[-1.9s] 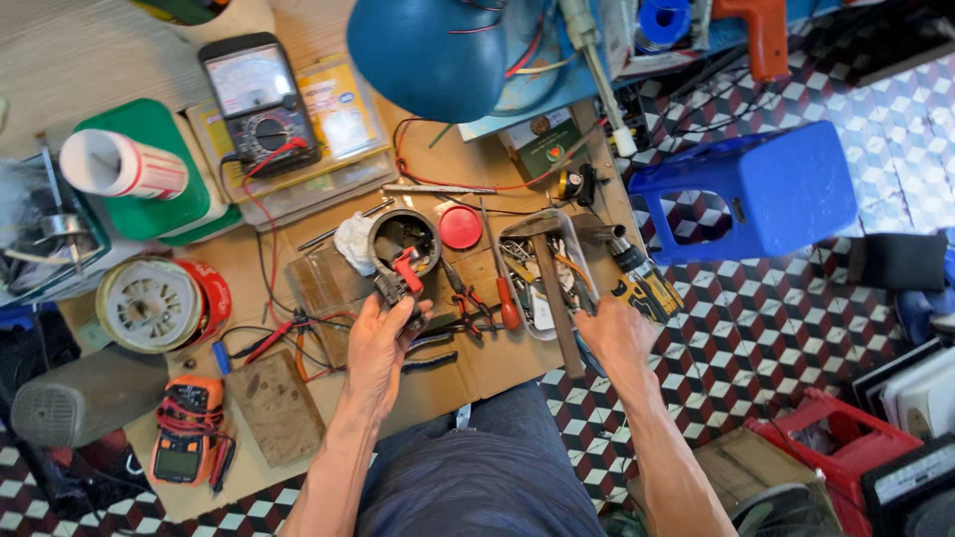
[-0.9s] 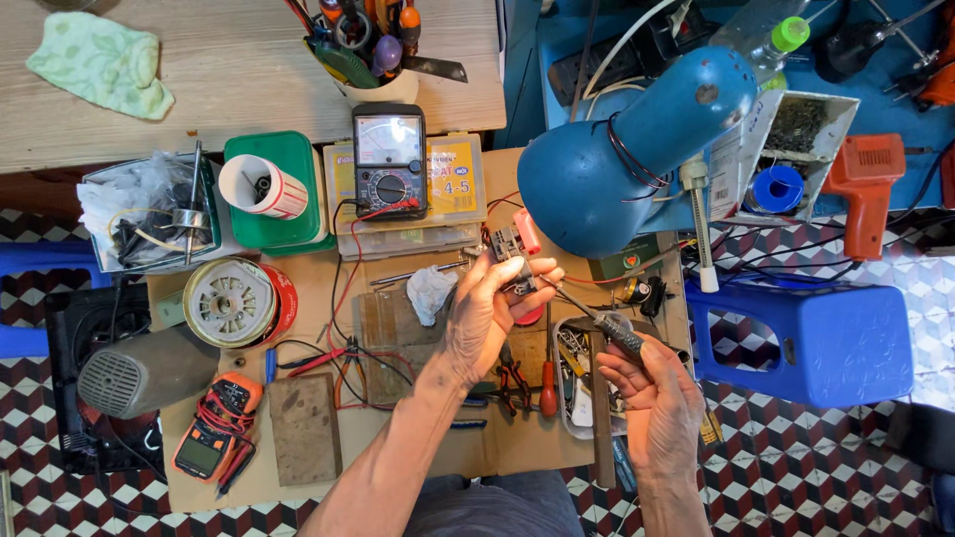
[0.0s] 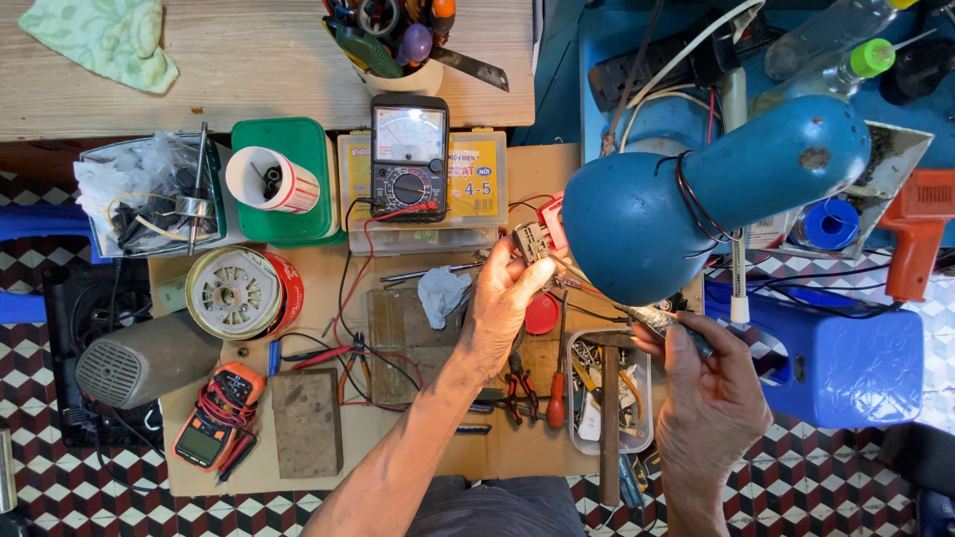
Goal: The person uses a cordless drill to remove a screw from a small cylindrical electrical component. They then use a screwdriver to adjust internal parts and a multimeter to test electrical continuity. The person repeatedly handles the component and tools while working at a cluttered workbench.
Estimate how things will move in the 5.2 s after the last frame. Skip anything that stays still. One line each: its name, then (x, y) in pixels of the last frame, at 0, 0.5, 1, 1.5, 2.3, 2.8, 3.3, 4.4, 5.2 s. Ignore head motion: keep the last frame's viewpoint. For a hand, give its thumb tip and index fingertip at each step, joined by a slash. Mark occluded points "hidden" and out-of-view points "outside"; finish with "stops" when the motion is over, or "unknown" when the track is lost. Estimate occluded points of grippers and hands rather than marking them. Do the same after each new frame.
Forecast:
black switch with red trigger: (537, 239) (535, 243) (526, 263) (516, 291) (516, 292) (524, 300) (532, 300) (528, 298) (508, 263)
black-handled screwdriver: (636, 312) (630, 314) (603, 321) (585, 340) (583, 340) (590, 342) (600, 345) (591, 340) (587, 339)
left hand: (548, 264)/(545, 234) (546, 268)/(535, 236) (536, 287)/(521, 259) (524, 311)/(514, 286) (526, 315)/(516, 289) (532, 322)/(526, 300) (544, 323)/(538, 301) (539, 320)/(533, 296) (518, 288)/(503, 258)
right hand: (677, 332)/(685, 314) (671, 338)/(678, 320) (615, 344)/(632, 323) (589, 351)/(604, 337) (586, 354)/(599, 338) (588, 350)/(608, 334) (597, 346)/(607, 327) (594, 352)/(616, 331) (591, 361)/(611, 349)

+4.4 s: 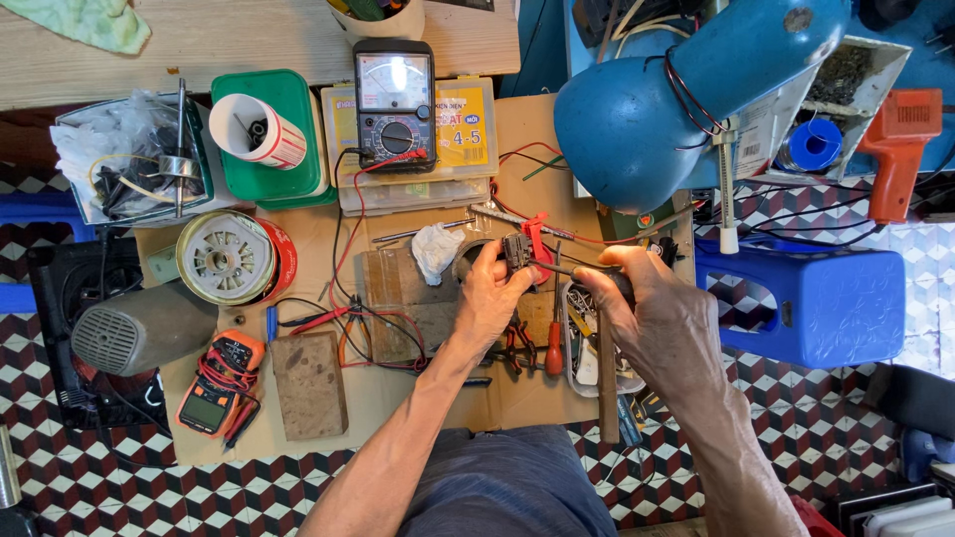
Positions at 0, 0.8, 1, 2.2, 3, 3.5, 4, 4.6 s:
black switch with red trigger: (521, 249) (500, 212) (492, 209) (490, 222) (485, 222) (491, 230) stops
black-handled screwdriver: (583, 276) (580, 265) (576, 252) (595, 246) (587, 252) (584, 259) (578, 264) (573, 266)
left hand: (532, 270)/(525, 249) (511, 236)/(494, 207) (503, 230)/(487, 206) (471, 198)/(488, 198) (470, 196)/(482, 203) (474, 203)/(487, 219) (473, 207)/(480, 220) (475, 207)/(479, 221)
right hand: (588, 286)/(607, 266) (585, 287)/(604, 272) (583, 268)/(600, 257) (614, 255)/(615, 250) (600, 273)/(609, 255) (597, 278)/(609, 260) (585, 284)/(593, 266) (580, 290)/(586, 270)

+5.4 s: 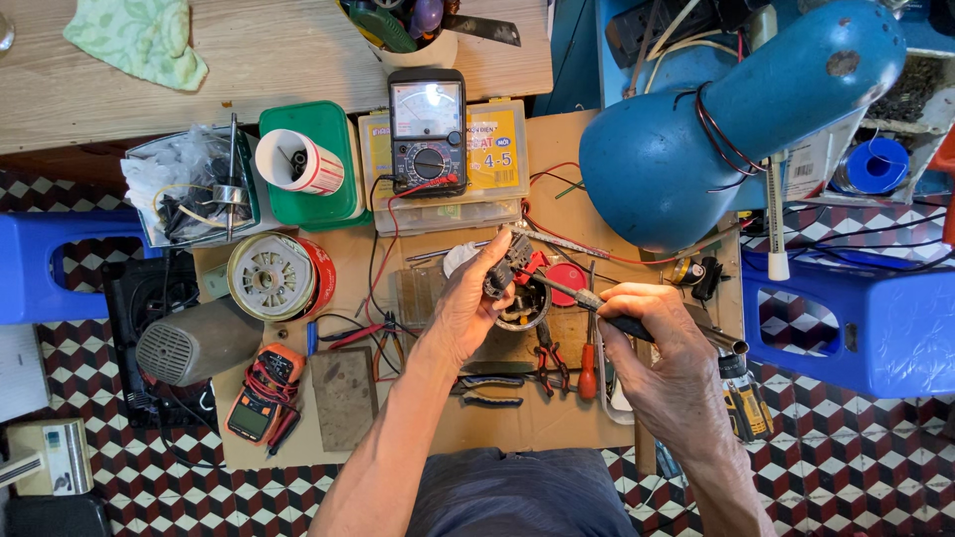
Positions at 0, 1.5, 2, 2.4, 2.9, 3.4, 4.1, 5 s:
black switch with red trigger: (510, 263) (506, 271) (514, 274) (529, 271) (523, 266) (519, 269) stops
left hand: (503, 234)/(506, 251) (506, 245)/(512, 253) (513, 249)/(517, 256) (527, 254)/(540, 261) (528, 270)/(529, 252) (530, 273)/(526, 244) (527, 272)/(520, 274) (529, 274)/(529, 251)
right hand: (602, 328)/(605, 311) (594, 318)/(609, 300) (597, 318)/(606, 308) (596, 322)/(610, 308) (614, 322)/(625, 305) (601, 328)/(607, 309) stops

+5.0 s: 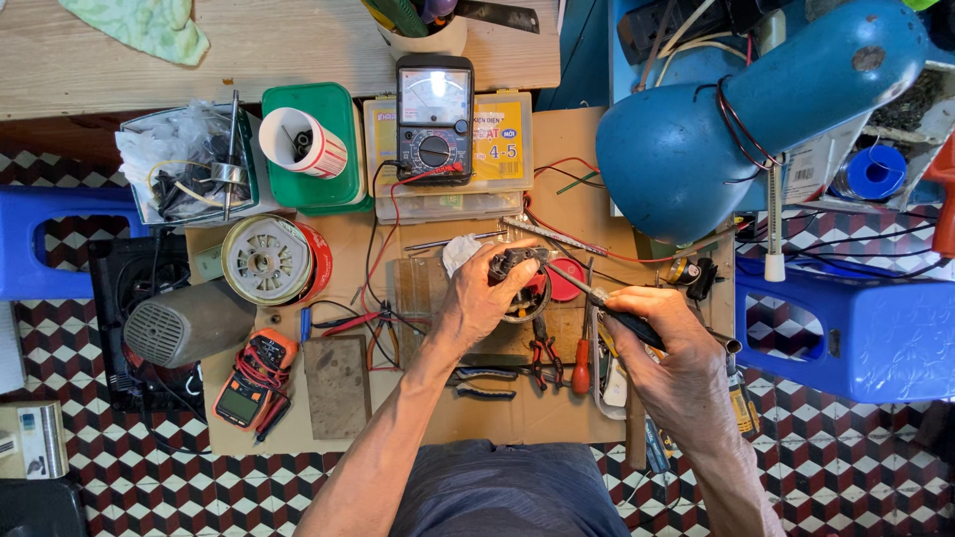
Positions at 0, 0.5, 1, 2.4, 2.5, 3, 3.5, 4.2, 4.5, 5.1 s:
black switch with red trigger: (519, 265) (520, 262) (523, 262) (521, 269) (523, 268) (544, 263) (559, 265) (574, 253) (578, 257) (569, 261)
black-handled screwdriver: (603, 300) (613, 301) (610, 300) (602, 303) (603, 304) (645, 300) (646, 330) (613, 287) (612, 285) (602, 288)
left hand: (532, 265)/(532, 242) (533, 260)/(535, 247) (537, 261)/(538, 246) (537, 270)/(536, 256) (537, 271)/(537, 259) (542, 255)/(541, 248) (563, 257)/(569, 263) (546, 218)/(567, 222) (559, 237)/(576, 225) (584, 276)/(588, 245)
right hand: (609, 322)/(615, 300) (621, 325)/(629, 302) (618, 325)/(624, 302) (612, 317)/(619, 307) (612, 315)/(619, 307) (668, 318)/(662, 304) (629, 328)/(622, 317) (597, 273)/(586, 264) stops

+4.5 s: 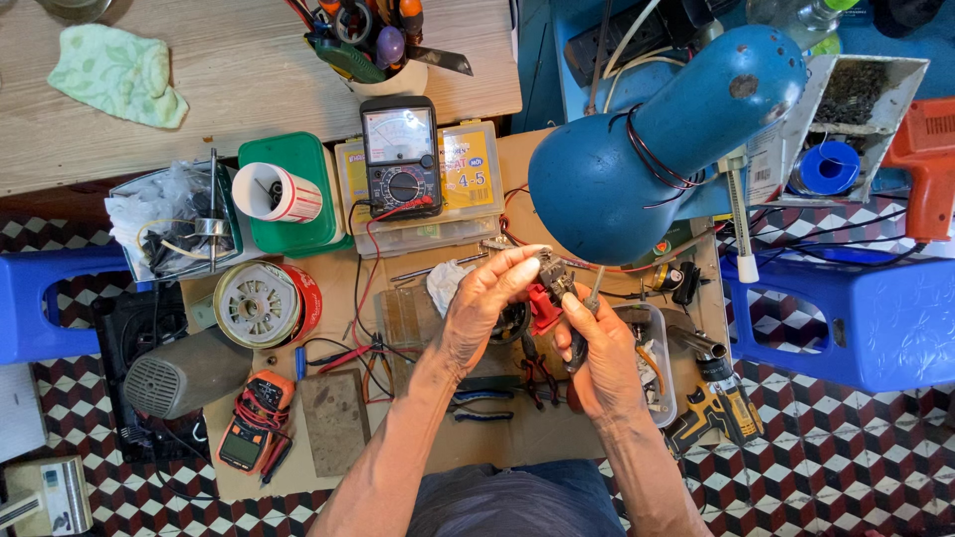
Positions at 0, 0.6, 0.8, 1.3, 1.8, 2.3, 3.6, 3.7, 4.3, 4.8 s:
black switch with red trigger: (552, 285) (545, 289) (546, 291) (547, 296) (555, 292) (549, 302) (550, 311) (549, 309) (546, 310) (536, 324)
black-handled screwdriver: (589, 309) (581, 312) (584, 312) (588, 313) (598, 313) (601, 312) (618, 319) (617, 318) (593, 330) (587, 345)
left hand: (529, 269)/(546, 254) (558, 305)/(561, 272) (557, 311)/(560, 274) (555, 312)/(560, 276) (533, 288)/(543, 267) (512, 277)/(530, 287) (514, 296)/(531, 292) (513, 295)/(531, 291) (507, 288)/(519, 275) (522, 300)/(518, 277)
right hand: (571, 301)/(557, 280) (573, 304)/(560, 285) (574, 304)/(560, 281) (579, 306)/(571, 280) (587, 301)/(584, 286) (586, 301)/(583, 298) (583, 313)/(594, 301) (580, 316)/(593, 303) (564, 334)/(578, 320) (552, 345)/(561, 338)

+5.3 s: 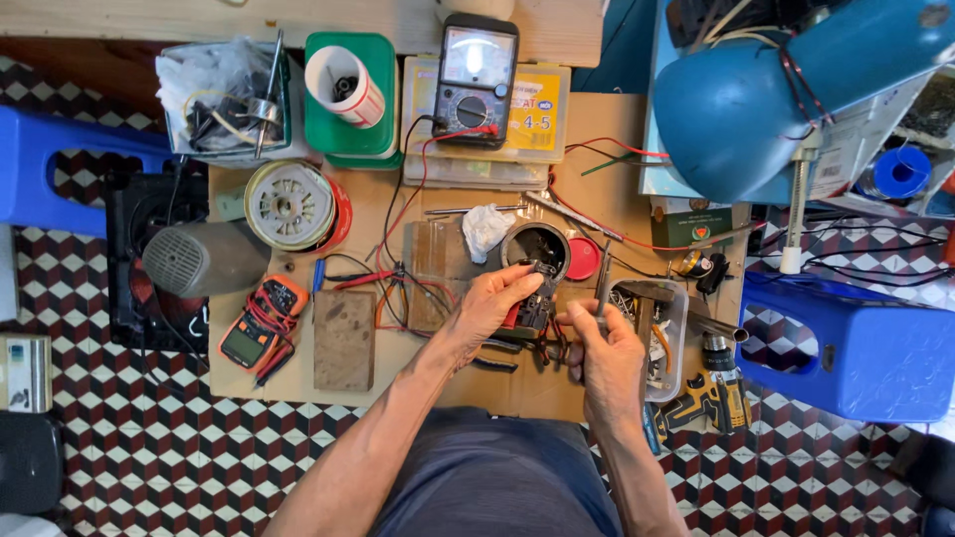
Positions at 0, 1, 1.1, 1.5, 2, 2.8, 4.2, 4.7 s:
black switch with red trigger: (531, 309) (525, 325) (526, 324) (522, 327) (515, 324) (528, 328) (634, 288) (648, 303)
black-handled screwdriver: (598, 313) (591, 311) (592, 311) (587, 309) (583, 310) (585, 309) (704, 343) (721, 310)
left hand: (537, 277)/(550, 271) (525, 299)/(538, 291) (524, 298)/(535, 292) (521, 299)/(530, 294) (517, 297)/(534, 296) (529, 309)/(535, 295) (609, 291)/(589, 263) (619, 312)/(628, 293)
right hand: (574, 308)/(568, 310) (566, 306)/(563, 304) (566, 307)/(565, 303) (559, 307)/(561, 304) (558, 305)/(558, 303) (558, 310)/(558, 306) (700, 312)/(669, 302) (703, 285)/(679, 275)

